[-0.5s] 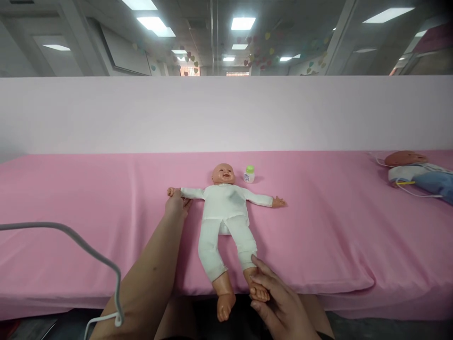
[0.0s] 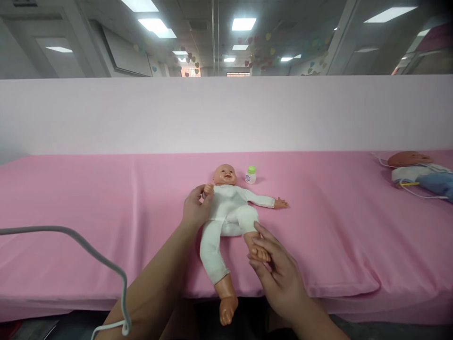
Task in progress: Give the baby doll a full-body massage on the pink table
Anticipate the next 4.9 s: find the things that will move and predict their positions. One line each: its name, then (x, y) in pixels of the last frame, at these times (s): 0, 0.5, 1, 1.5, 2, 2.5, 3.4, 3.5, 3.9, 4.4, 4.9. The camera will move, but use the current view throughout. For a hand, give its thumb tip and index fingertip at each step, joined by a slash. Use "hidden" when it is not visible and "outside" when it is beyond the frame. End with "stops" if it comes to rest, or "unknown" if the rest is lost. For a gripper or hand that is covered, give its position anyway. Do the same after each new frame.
left hand: (211, 194)/(210, 188) (216, 201)/(216, 193) (182, 190)/(181, 190) (183, 186)/(185, 186) (219, 202)/(220, 194) (185, 186)/(186, 185) (212, 195)/(210, 189) (217, 201)/(217, 192) (211, 194)/(208, 188) (180, 191)/(180, 191) (212, 196)/(210, 189)
right hand: (254, 261)/(252, 241) (242, 229)/(242, 214) (259, 297)/(255, 272) (253, 301)/(250, 276) (237, 235)/(235, 220) (255, 277)/(251, 256) (248, 253)/(246, 235) (243, 239)/(241, 222) (246, 250)/(244, 234) (258, 300)/(254, 277) (252, 257)/(249, 238)

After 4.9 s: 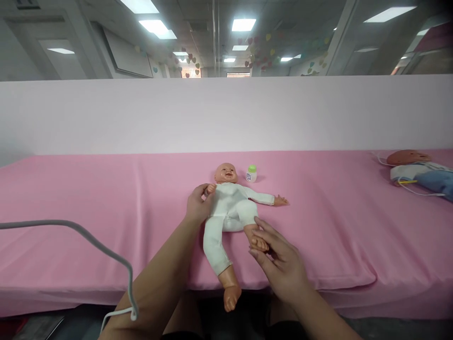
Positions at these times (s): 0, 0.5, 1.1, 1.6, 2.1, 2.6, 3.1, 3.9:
left hand: (213, 193)/(211, 186) (213, 193)/(213, 186) (183, 186)/(184, 187) (218, 197)/(218, 187) (211, 193)/(211, 185) (183, 191)/(169, 187) (183, 196)/(179, 188) (232, 193)/(227, 184)
right hand: (252, 249)/(249, 232) (248, 242)/(246, 226) (255, 301)/(249, 275) (250, 251)/(247, 234) (248, 243)/(246, 226) (259, 293)/(255, 273) (261, 298)/(254, 278) (255, 211)/(251, 211)

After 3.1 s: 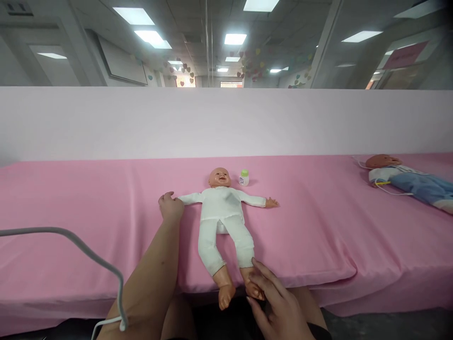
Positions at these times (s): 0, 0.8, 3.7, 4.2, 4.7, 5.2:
baby doll in white outfit: (222, 212) (223, 212) (211, 216) (215, 216) (220, 215) (223, 215)
left hand: (178, 201)/(174, 193) (226, 197)/(221, 188) unknown
right hand: (254, 297)/(247, 277) (247, 213)/(243, 213) (247, 197)/(243, 189) (247, 201)/(246, 201) (251, 211)/(250, 210) (232, 249)/(240, 220)

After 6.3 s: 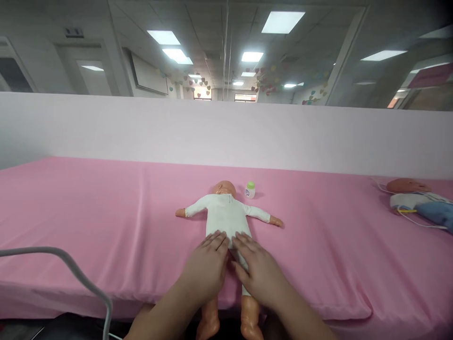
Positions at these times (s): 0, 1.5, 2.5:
left hand: (224, 257)/(230, 238) (222, 224)/(223, 213) (226, 219)/(226, 207)
right hand: (237, 261)/(233, 237) (232, 229)/(230, 215) (234, 219)/(230, 207)

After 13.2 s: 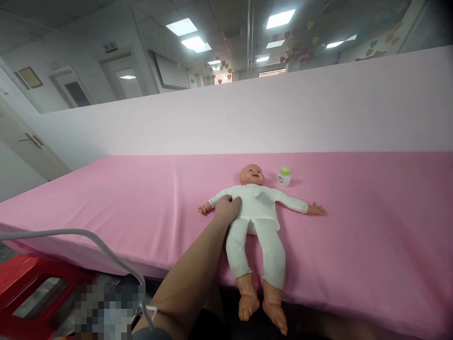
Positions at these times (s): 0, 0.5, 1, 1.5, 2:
left hand: (238, 199)/(237, 206) (234, 185)/(229, 180) (241, 162)/(242, 161) (251, 170)/(246, 166) (248, 168)/(246, 167)

